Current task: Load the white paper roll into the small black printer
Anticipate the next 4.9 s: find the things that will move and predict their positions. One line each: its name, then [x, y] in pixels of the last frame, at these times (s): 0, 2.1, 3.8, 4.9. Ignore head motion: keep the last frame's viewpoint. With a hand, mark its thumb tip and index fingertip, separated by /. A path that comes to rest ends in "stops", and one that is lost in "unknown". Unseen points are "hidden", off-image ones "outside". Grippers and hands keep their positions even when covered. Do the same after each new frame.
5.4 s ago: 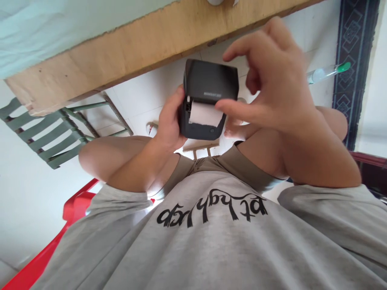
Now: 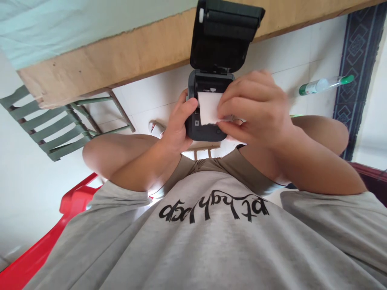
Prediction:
small black printer: [209, 105] [211, 106] [200, 104] [183, 111]
white paper roll with wide black core: [211, 106] [206, 129] hidden hidden
left hand: [194, 90]/[201, 93] [189, 87]/[202, 91] [181, 90]/[194, 94] [147, 89]/[195, 104]
right hand: [216, 119]/[220, 118] [212, 121]/[207, 74] unknown

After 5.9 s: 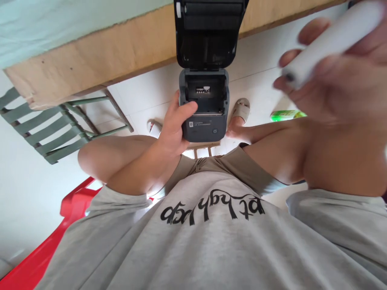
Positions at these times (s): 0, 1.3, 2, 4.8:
small black printer: [204, 104] [217, 109] [215, 104] [212, 104]
thin white paper roll: [333, 43] [220, 112] [212, 130] hidden
left hand: [199, 97]/[195, 93] [224, 118]/[209, 97] [211, 101]/[208, 95] [199, 86]/[206, 95]
right hand: [298, 91]/outside [260, 93]/[263, 81] [218, 121]/[217, 72] unknown

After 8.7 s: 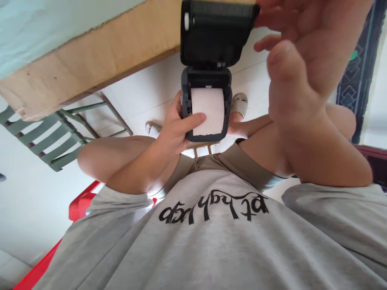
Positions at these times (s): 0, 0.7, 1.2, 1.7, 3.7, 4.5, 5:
small black printer: [206, 102] [198, 98] [198, 93] [195, 97] [199, 102] [184, 104] [191, 102]
white paper roll with wide black core: [207, 106] [197, 124] [201, 116] [197, 118] [294, 12] hidden hidden
left hand: [213, 103]/[209, 95] [193, 101]/[192, 90] [169, 73]/[193, 82] [171, 79]/[187, 88] [183, 88]/[191, 93] [164, 90]/[178, 96] [170, 89]/[183, 94]
right hand: [277, 39]/outside [199, 106]/[199, 61] [204, 95]/[198, 56] [207, 109]/[195, 61] outside unknown

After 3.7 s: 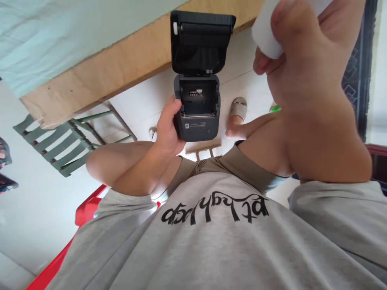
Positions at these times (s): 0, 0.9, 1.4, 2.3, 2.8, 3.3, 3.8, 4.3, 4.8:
small black printer: [197, 106] [183, 109] [190, 107] [212, 106] [207, 105] [211, 104] [203, 106] [214, 103] [205, 111]
white paper roll with wide black core: [278, 24] hidden hidden hidden hidden hidden outside stops
thin white paper roll: hidden hidden hidden [215, 94] [208, 109] [214, 115] [203, 130] [214, 124] [205, 132]
left hand: [182, 95]/[190, 99] [165, 97]/[178, 102] [170, 96]/[183, 100] [200, 93]/[202, 98] [198, 97]/[200, 98] [218, 119]/[204, 99] [205, 105]/[196, 94] [217, 100]/[206, 97] [205, 110]/[198, 97]

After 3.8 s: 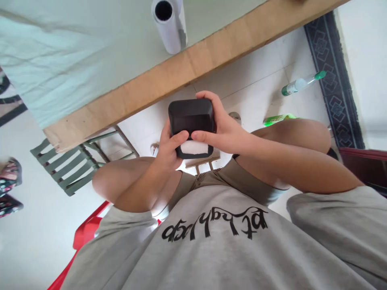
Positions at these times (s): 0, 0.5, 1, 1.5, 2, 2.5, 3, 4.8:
small black printer: [192, 128] [201, 125] [194, 132] [189, 132] [191, 131] [193, 131] [194, 132] [197, 131]
thin white paper roll: [194, 147] [202, 142] [196, 149] [188, 151] [189, 148] [192, 147] [193, 149] [197, 145]
left hand: [191, 128]/[187, 118] [201, 124]/[195, 119] [192, 132]/[189, 120] [183, 135]/[185, 121] [184, 135]/[189, 121] [186, 133]/[192, 121] [189, 132]/[193, 122] [181, 118]/[191, 119]

